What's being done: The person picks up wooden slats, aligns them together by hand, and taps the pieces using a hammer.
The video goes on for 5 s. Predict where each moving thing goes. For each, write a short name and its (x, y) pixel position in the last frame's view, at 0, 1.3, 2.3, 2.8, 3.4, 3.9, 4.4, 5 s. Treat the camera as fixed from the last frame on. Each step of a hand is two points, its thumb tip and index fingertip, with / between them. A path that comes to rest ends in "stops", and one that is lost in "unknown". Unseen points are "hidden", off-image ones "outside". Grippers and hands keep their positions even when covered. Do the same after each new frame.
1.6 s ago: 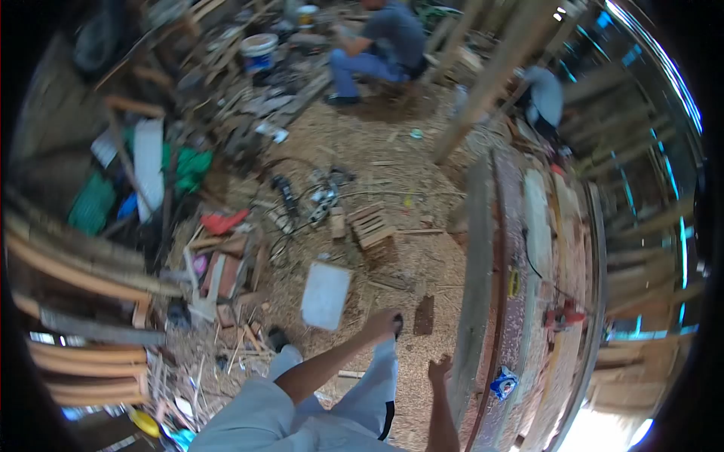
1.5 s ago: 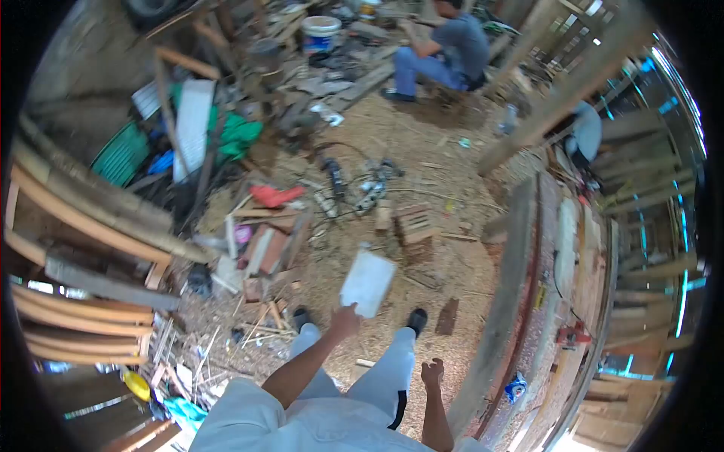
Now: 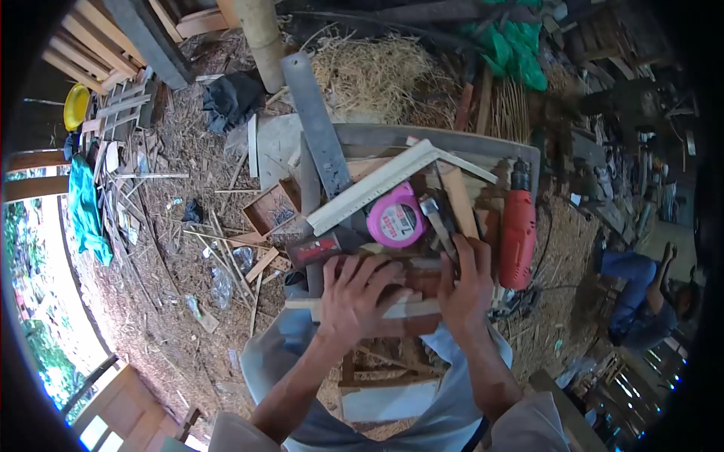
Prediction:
hammer with wooden handle: (442, 237) (279, 238) (417, 172) (449, 208) (457, 236) (455, 236) (458, 312) (478, 318)
small wooden nail box: (273, 209) (282, 199) (295, 134) (332, 164) (333, 140) stops
wide flat pale wooden slat: (390, 310) (375, 299) (375, 299) (375, 299) (375, 299) (375, 299) (375, 299) (383, 297)
narrow wooden slat with holes: (351, 301) (354, 288) (354, 288) (354, 288) (354, 288) (354, 288) (354, 288) (361, 286)
left hand: (398, 290)/(393, 266) (264, 219)/(265, 224) (269, 176)/(255, 180) (318, 173)/(306, 159) (361, 155)/(360, 141) (342, 139)/(332, 129) (401, 300)/(399, 285) (352, 310)/(355, 298)
right hand: (447, 258)/(456, 235) (273, 243)/(279, 240) (386, 167)/(401, 150) (414, 171)/(424, 161) (438, 211)/(440, 191) (434, 215)/(438, 193) (423, 305)/(417, 287) (469, 298)/(467, 299)

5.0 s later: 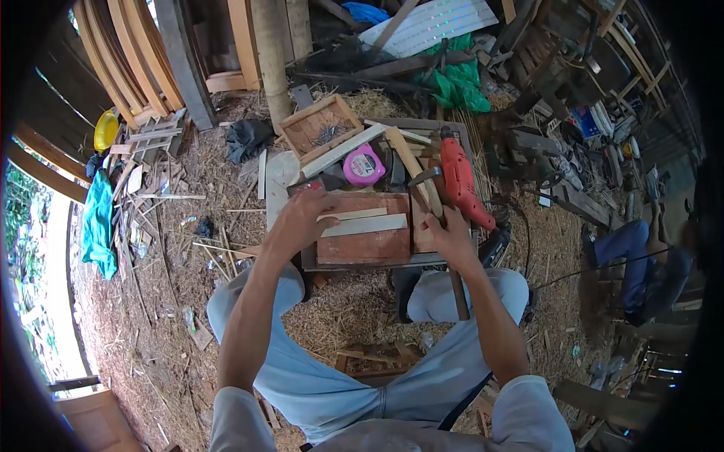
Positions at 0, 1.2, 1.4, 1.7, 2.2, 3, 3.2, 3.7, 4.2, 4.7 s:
hammer with wooden handle: (446, 235) (388, 226) (385, 226) (376, 229) (370, 233) (401, 222) (405, 227) (414, 213) (409, 200) (411, 210)
wide flat pale wooden slat: (360, 225) (355, 226) (353, 226) (352, 227) (353, 227) (358, 232) (361, 239) (364, 216) (359, 208) (311, 179)
left hand: (332, 215)/(334, 201) (332, 229)/(340, 205) (332, 229)/(338, 212) (331, 228)/(337, 213) (319, 222)/(329, 196) (320, 212)/(329, 200) (330, 215)/(342, 201) (354, 227)/(367, 215) (342, 215)/(351, 203) (315, 184)/(316, 171)
right hand: (428, 211)/(430, 219) (375, 229)/(389, 229) (372, 227)/(385, 228) (368, 230)/(378, 228) (365, 233)/(371, 227) (391, 238)/(399, 212) (396, 243)/(405, 218) (395, 227)/(405, 205) (394, 215)/(403, 203) (396, 216)/(406, 205)

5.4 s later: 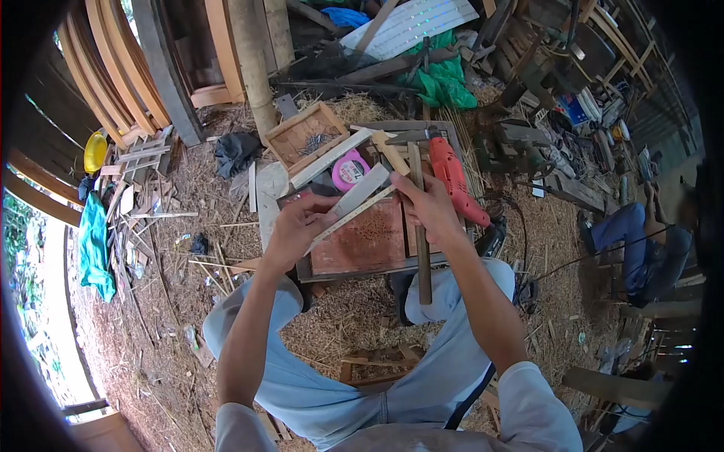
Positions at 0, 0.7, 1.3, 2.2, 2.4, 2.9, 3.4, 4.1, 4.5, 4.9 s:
narrow wooden slat with holes: (352, 215) (355, 221) (354, 224) (350, 218) (351, 219) (351, 219) (353, 224) (369, 227) (368, 218) (366, 220)
right hand: (395, 177)/(399, 188) (400, 163)/(402, 179) (401, 176)/(394, 172) (400, 174)/(394, 172) (400, 172)/(396, 173) (403, 170)/(399, 172) (402, 168)/(398, 166) (398, 176)/(394, 171) (402, 174)/(398, 169) (402, 174)/(400, 169)

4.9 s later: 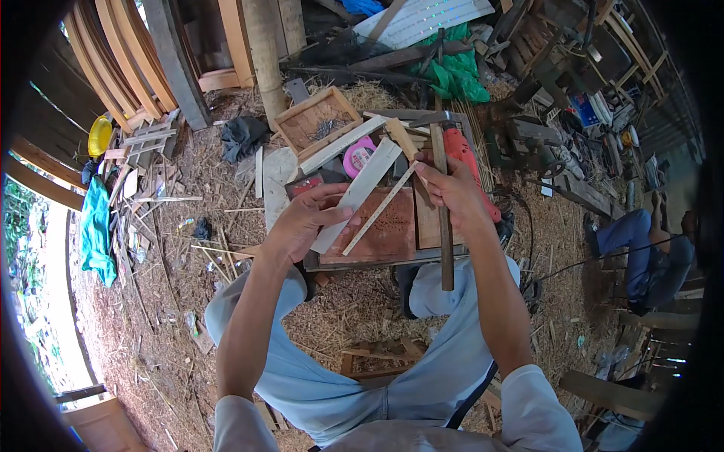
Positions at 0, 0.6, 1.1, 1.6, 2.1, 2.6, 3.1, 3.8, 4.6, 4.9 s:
hammer with wooden handle: (442, 200) (442, 202) (443, 204) (446, 189) (452, 179) (452, 179) (450, 180) stops
wide flat pale wooden slat: (356, 195) (353, 192) (346, 191) (369, 198) (377, 187) (377, 185) (372, 188) (375, 195) stops
narrow wooden slat with holes: (379, 209) (377, 209) (372, 208) (378, 217) (381, 214) (378, 219) (381, 217) stops
left hand: (351, 208)/(353, 187) (348, 206)/(348, 183) (340, 194)/(342, 179) (369, 215)/(361, 189) (378, 219)/(366, 183) (371, 215)/(368, 181) (370, 219)/(365, 180) (379, 223)/(371, 186) stops
right hand: (418, 163)/(416, 159) (414, 160)/(416, 165) (413, 160)/(418, 169) (421, 150)/(422, 158) (432, 149)/(429, 148) (433, 147)/(430, 144) (432, 149)/(428, 143) (428, 151)/(424, 138) (430, 150)/(421, 140) (428, 152)/(419, 148)

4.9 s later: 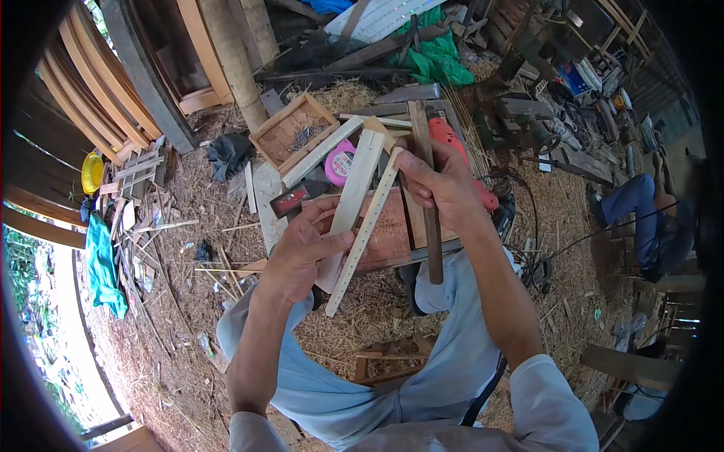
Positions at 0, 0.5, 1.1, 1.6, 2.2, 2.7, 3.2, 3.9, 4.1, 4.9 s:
hammer with wooden handle: (428, 184) (428, 186) (427, 193) (419, 210) (419, 207) (418, 200) (403, 221) (437, 223) (452, 221) (484, 215)
wide flat pale wooden slat: (350, 207) (351, 208) (345, 200) (359, 204) (357, 201) (353, 200) (331, 193) (362, 189) (375, 198) (382, 188)
narrow wooden slat with holes: (365, 232) (371, 239) (383, 201) (377, 221) (372, 220) (369, 218) (345, 204) (398, 173) (422, 173) (438, 183)
left hand: (355, 234)/(347, 200) (356, 237)/(349, 200) (335, 206)/(339, 191) (354, 209)/(353, 190) (363, 215)/(354, 189) (367, 218)/(352, 188) (344, 199)/(331, 180) (363, 183)/(360, 175) (377, 191)/(376, 184) (382, 181)/(380, 175)
right hand: (400, 153)/(393, 149) (401, 157)/(391, 148) (407, 150)/(397, 142) (400, 149)/(387, 141) (401, 147)/(391, 137) (397, 148)/(394, 140) (356, 199)/(368, 193) (401, 191)/(405, 193) (425, 185)/(430, 182) (467, 198)/(476, 202)

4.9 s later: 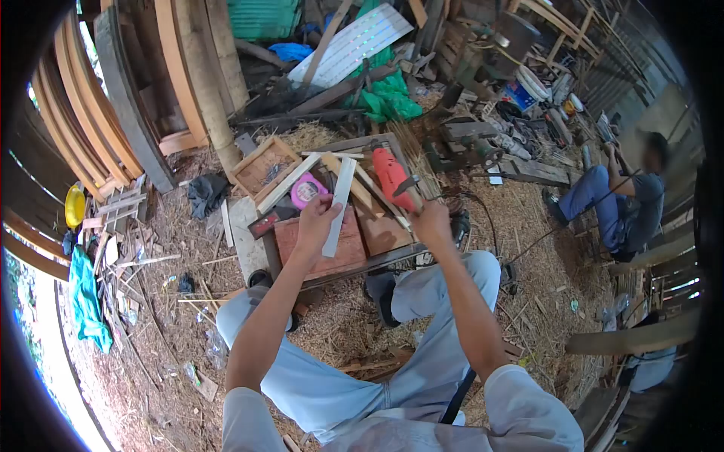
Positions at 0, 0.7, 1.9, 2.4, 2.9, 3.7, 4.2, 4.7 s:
hammer with wooden handle: (428, 221) (421, 241) (416, 237) (416, 277) (393, 254) (348, 238) stops
wide flat pale wooden slat: (338, 207) (328, 219) (345, 221) (346, 225) (299, 199) (287, 185) stops
narrow wooden slat with holes: (382, 199) (382, 199) (382, 199) (384, 210) (343, 179) (291, 166) (283, 174) (286, 171)
left hand: (337, 201)/(336, 197) (329, 216)/(324, 207) (344, 219)/(341, 209) (348, 219)/(347, 212) (298, 199)/(295, 192) (289, 192)/(283, 186) stops
right hand: (410, 209)/(419, 212) (410, 225)/(413, 220) (401, 230)/(409, 224) (384, 246)/(391, 250) (358, 233)/(357, 218) (314, 231)/(317, 213) stops

